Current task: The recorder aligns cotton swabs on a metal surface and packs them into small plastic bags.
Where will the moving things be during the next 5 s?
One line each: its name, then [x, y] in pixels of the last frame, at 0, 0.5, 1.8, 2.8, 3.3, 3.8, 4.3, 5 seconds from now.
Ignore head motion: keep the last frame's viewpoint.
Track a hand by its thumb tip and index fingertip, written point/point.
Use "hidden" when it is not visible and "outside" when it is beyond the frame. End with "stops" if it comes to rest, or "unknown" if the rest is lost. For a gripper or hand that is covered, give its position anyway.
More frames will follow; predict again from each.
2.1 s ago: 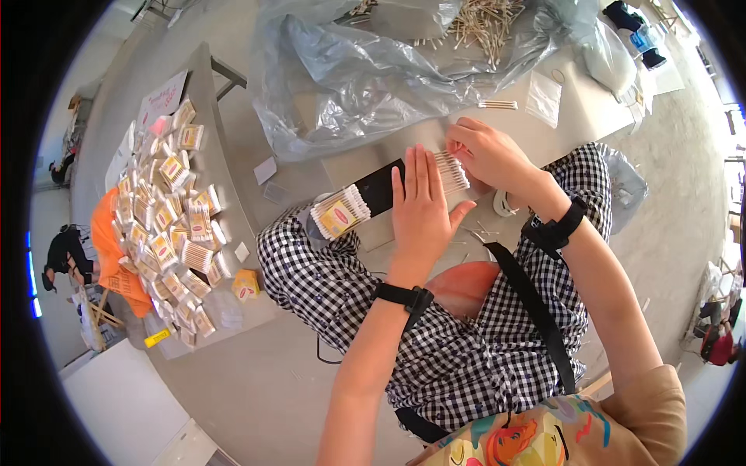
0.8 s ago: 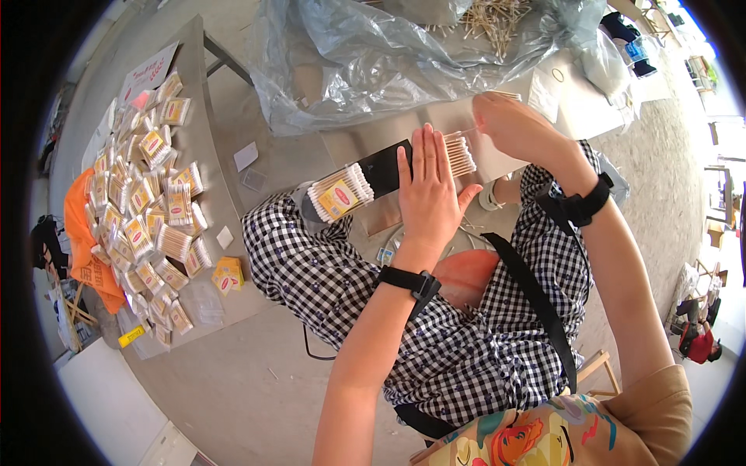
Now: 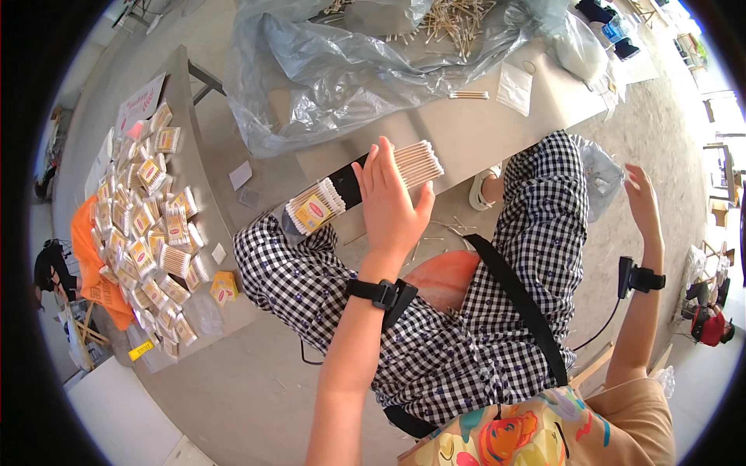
row of aligned cotton swabs: [414, 164] [410, 168] [376, 182] [375, 182] [360, 189] [335, 200] [336, 196] hidden
few wooden cotton swabs: [469, 94] [469, 94] [469, 94] [469, 94] [469, 94] [469, 94] [469, 94] [463, 111]
left hand: [428, 184]/[387, 138] [330, 184]/[314, 167] [321, 180]/[318, 156] [334, 176]/[325, 153] [290, 182]/[310, 207] [291, 179]/[313, 204] [283, 190]/[278, 184] [425, 130]/[425, 109]
right hand: [626, 182]/[625, 166] [404, 123]/[398, 95] [371, 153]/[356, 122] [369, 156]/[353, 122] [358, 154]/[338, 121] [331, 170]/[311, 134] [456, 125]/[450, 104] [461, 123]/[460, 121]

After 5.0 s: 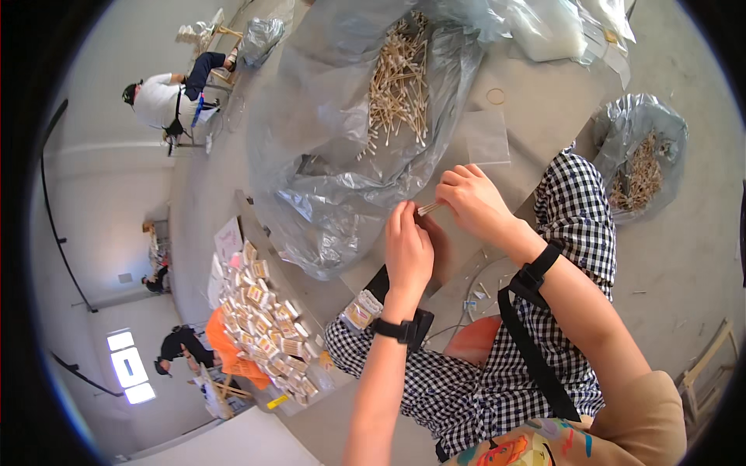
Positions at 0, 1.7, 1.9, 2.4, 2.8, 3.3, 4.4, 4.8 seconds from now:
loose bunch of cotton swabs: hidden [426, 203] [427, 211] [427, 227] [428, 224] [438, 213] [443, 231] [424, 216]
single cotton swab: hidden hidden hidden hidden [413, 234] [397, 234] hidden hidden
left hand: [418, 226]/[413, 206] [412, 233]/[419, 209] [416, 249]/[421, 228] [429, 240]/[420, 220] [413, 240]/[409, 229] [390, 249]/[389, 242] [476, 242]/[419, 227] [459, 231]/[404, 208]
right hand: [449, 202]/[446, 202] [443, 227]/[438, 223] [450, 230]/[442, 225] [445, 220]/[430, 211] [449, 220]/[435, 212] [456, 208]/[448, 206] [452, 190]/[440, 178] [444, 192]/[433, 184]

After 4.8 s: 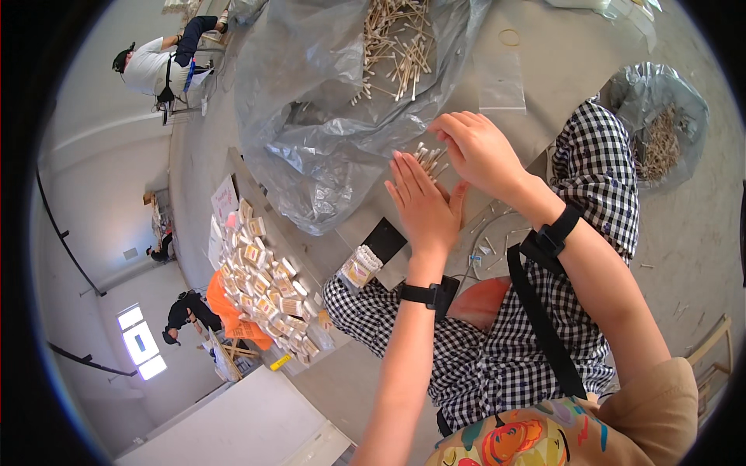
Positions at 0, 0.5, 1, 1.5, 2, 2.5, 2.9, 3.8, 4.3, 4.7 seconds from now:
loose bunch of cotton swabs: [428, 164] [435, 169] [441, 162] [443, 158] [447, 161] [454, 181] [445, 191] [412, 196] [423, 193] [428, 191]
metal stool with pink seat: [480, 303] [480, 303] [480, 303] [480, 303] [487, 304] [499, 312] [510, 359] [511, 411] [524, 396] [519, 401]
left hand: [467, 182]/[405, 155] [464, 196]/[409, 167] [467, 183]/[412, 158] [462, 178]/[416, 155] [462, 181]/[417, 155] [464, 199]/[426, 171] [454, 205]/[419, 177] [443, 200]/[408, 171] [449, 198]/[409, 170] [450, 196]/[414, 167]
right hand: [450, 137]/[438, 129] [457, 120]/[445, 110] [505, 166]/[498, 171] [505, 266]/[503, 254] [509, 307]/[513, 289] [519, 317]/[522, 315] [541, 352]/[541, 352] [557, 316]/[556, 315] [574, 229]/[573, 228] [531, 405]/[528, 401]

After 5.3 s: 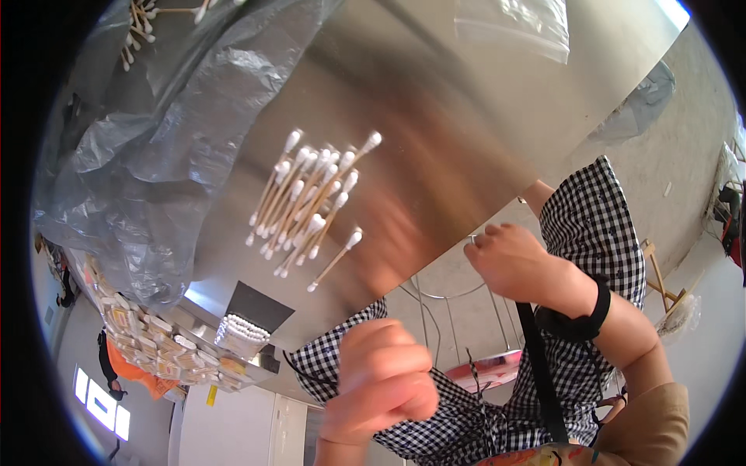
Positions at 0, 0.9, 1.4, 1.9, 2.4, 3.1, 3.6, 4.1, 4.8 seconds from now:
single cotton swab: hidden hidden hidden hidden hidden [456, 240] [383, 281] hidden hidden
left hand: [430, 373]/[397, 360] [374, 226]/[371, 225] [359, 181]/[356, 181] [361, 180]/[358, 180] [358, 179]/[355, 179] [452, 241]/[455, 225] [377, 312]/[375, 286] unknown
right hand: [480, 277]/[476, 267] [508, 272]/[507, 267] [527, 297]/[522, 269] [516, 296]/[510, 264] [514, 295]/[507, 262] [507, 240]/[502, 226] [518, 250]/[505, 241] [525, 249]/[525, 245] [602, 203]/[596, 202]

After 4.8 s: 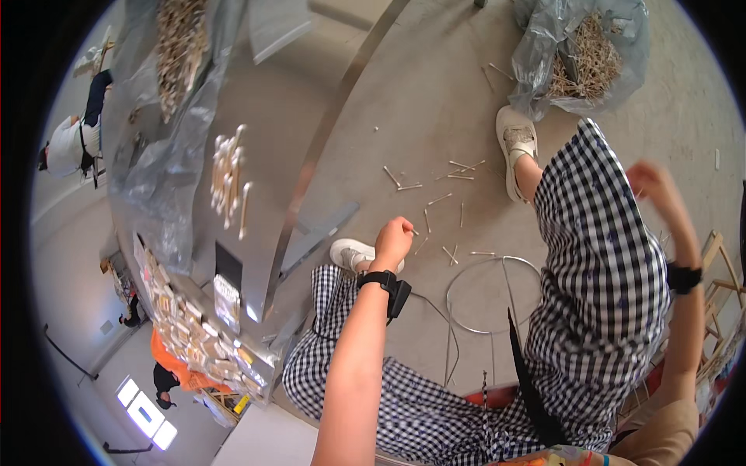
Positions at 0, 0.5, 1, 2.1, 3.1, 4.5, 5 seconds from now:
left hand: [408, 234]/[407, 229] [458, 183]/[454, 179] [465, 176]/[462, 172] [461, 187]/[459, 185] [385, 186]/[381, 190] [435, 202]/[431, 204] [457, 212]/[451, 209]
right hand: [628, 177]/[624, 179] [500, 218]/[496, 216] [483, 225]/[482, 227] [480, 197]/[477, 208] [484, 190]/[481, 200] [477, 197]/[476, 205] [494, 189]/[491, 201]

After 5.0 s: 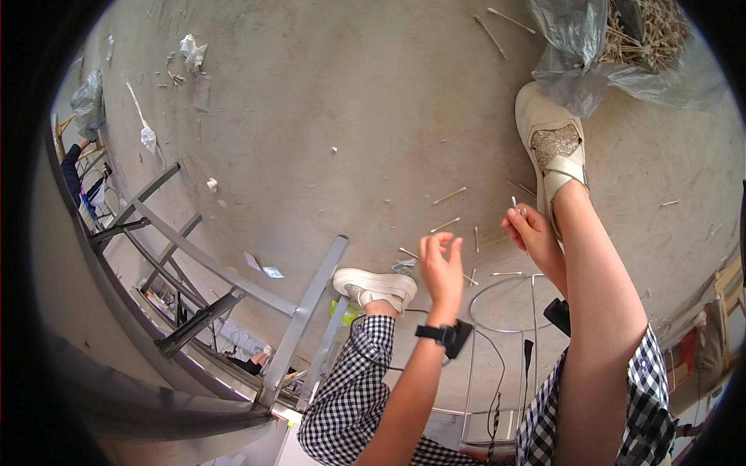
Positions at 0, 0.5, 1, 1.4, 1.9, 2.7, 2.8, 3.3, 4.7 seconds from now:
small handful of cotton swabs: [516, 206] [509, 215] [511, 215] [514, 216] [514, 217] [503, 228] [505, 234] [508, 240] [529, 239]
several gathered cotton swabs: [445, 225] [444, 224] [401, 261] [405, 255] [426, 250] [447, 251] [488, 250] hidden hidden
left hand: [467, 238]/[457, 235] [442, 230]/[437, 229] [411, 258]/[406, 261] [411, 250]/[408, 255] [432, 252]/[429, 256] [454, 253]/[451, 256] [488, 260]/[485, 260] [507, 271]/[504, 265] [472, 277]/[466, 280]
right hand: [515, 210]/[511, 226] [501, 221]/[500, 236] [503, 220]/[502, 235] [506, 222]/[504, 238] [505, 223]/[505, 238] [498, 234]/[498, 244] [492, 245]/[494, 249] [500, 243]/[506, 253] [509, 245]/[518, 254]

